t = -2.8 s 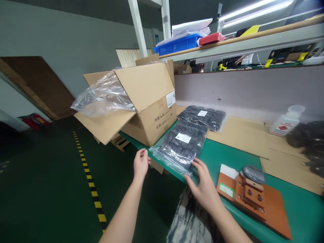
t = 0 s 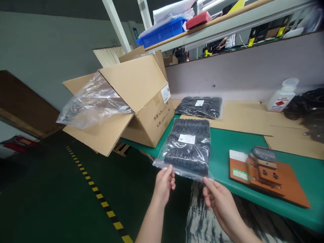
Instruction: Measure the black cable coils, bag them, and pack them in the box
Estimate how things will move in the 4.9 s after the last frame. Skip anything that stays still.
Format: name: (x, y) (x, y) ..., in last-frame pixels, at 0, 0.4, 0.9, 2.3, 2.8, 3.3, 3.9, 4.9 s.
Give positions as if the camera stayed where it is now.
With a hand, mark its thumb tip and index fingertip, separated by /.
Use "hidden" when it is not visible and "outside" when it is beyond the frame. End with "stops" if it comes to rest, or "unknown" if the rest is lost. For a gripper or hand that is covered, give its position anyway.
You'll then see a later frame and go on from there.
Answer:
left hand: (171, 164)/(171, 172) (178, 166)/(179, 174) (177, 167)/(178, 177) (176, 166)/(176, 178) (178, 166)/(178, 176) stops
right hand: (203, 177)/(203, 184) (190, 174)/(187, 180) (183, 171)/(182, 182) (184, 169)/(184, 182) (183, 171)/(182, 180) (184, 172)/(183, 182) (184, 171)/(183, 182) (182, 169)/(186, 180)

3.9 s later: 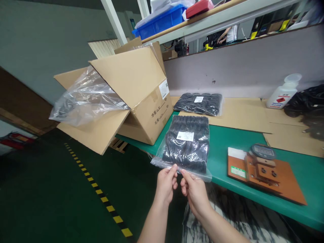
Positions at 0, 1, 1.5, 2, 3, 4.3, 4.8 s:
left hand: (177, 165)/(175, 174) (178, 164)/(175, 174) (178, 163)/(177, 170) (189, 167)/(189, 173) (203, 171)/(200, 182) (155, 157)/(155, 164) (156, 158)/(156, 165)
right hand: (182, 169)/(180, 180) (180, 167)/(184, 178) (202, 172)/(201, 185) (206, 173)/(205, 185) (205, 173)/(209, 187) (202, 175)/(208, 188) (202, 175)/(208, 187)

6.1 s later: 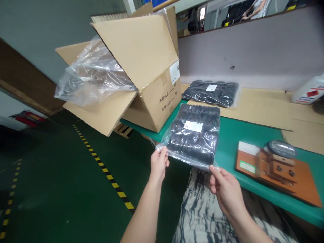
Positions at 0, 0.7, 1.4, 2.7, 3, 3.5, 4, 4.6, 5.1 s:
left hand: (167, 146)/(166, 153) (171, 148)/(169, 154) (174, 150)/(174, 157) (184, 153)/(185, 160) (184, 153)/(185, 160) (189, 154)/(189, 162) (192, 155)/(193, 163) (199, 158)/(202, 172) (205, 161)/(207, 176)
right hand: (209, 165)/(212, 178) (211, 166)/(213, 178) (210, 164)/(212, 178) (211, 164)/(212, 176) (211, 164)/(212, 177) (212, 164)/(213, 178) (211, 164)/(213, 178) (212, 164)/(212, 177) (216, 165)/(213, 176)

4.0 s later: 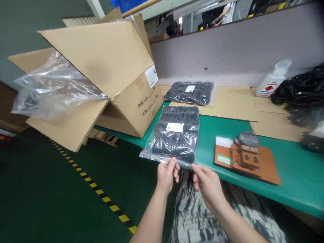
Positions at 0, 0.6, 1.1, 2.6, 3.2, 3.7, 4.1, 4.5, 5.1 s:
left hand: (175, 157)/(177, 165) (182, 159)/(186, 172) (187, 161)/(190, 176) (183, 158)/(187, 174) (156, 153)/(161, 163) (148, 149)/(151, 159) (156, 153)/(162, 163) (145, 148)/(147, 158) (142, 147)/(146, 156)
right hand: (192, 163)/(195, 177) (193, 163)/(195, 175) (195, 164)/(195, 175) (199, 169)/(201, 177) (193, 164)/(195, 174) (189, 165)/(193, 176) (189, 167)/(193, 174) (191, 167)/(189, 171) (198, 187)/(197, 192)

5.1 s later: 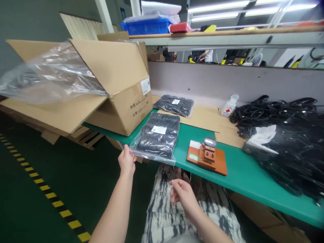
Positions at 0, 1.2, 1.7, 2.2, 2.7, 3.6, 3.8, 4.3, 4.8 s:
clear labeled bag of black cable coils: (158, 134) (158, 137) (160, 137) (157, 137) (153, 142) (155, 133) (154, 130) (156, 131) (157, 131)
left hand: (128, 144)/(130, 152) (144, 130)/(144, 128) (146, 131)/(146, 129) (144, 135)/(143, 131) (142, 134)/(144, 130) (141, 139)/(143, 133) (144, 132)/(147, 125) (151, 134)/(152, 126) (142, 140)/(144, 134)
right hand: (171, 178)/(170, 185) (170, 163)/(164, 171) (175, 159)/(171, 169) (165, 144)/(164, 145) (146, 126)/(146, 122) (138, 126)/(139, 121) (154, 128)/(156, 122) (158, 131)/(160, 125) (170, 139)/(174, 136)

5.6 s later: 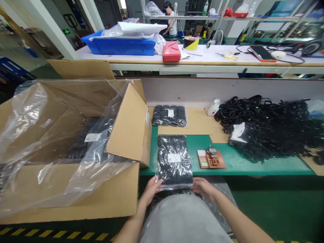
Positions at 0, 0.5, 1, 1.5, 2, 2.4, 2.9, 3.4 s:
left hand: (161, 178)/(162, 178) (159, 176)/(162, 178) (161, 175)/(161, 177) (161, 175)/(163, 176) (162, 177)/(165, 178) (164, 175)/(165, 174) (167, 178)/(168, 178) (168, 176)/(170, 176)
right hand: (190, 181)/(189, 182) (190, 184)/(189, 184) (188, 172)/(185, 177) (186, 171)/(182, 173) (186, 172)/(182, 175) stops

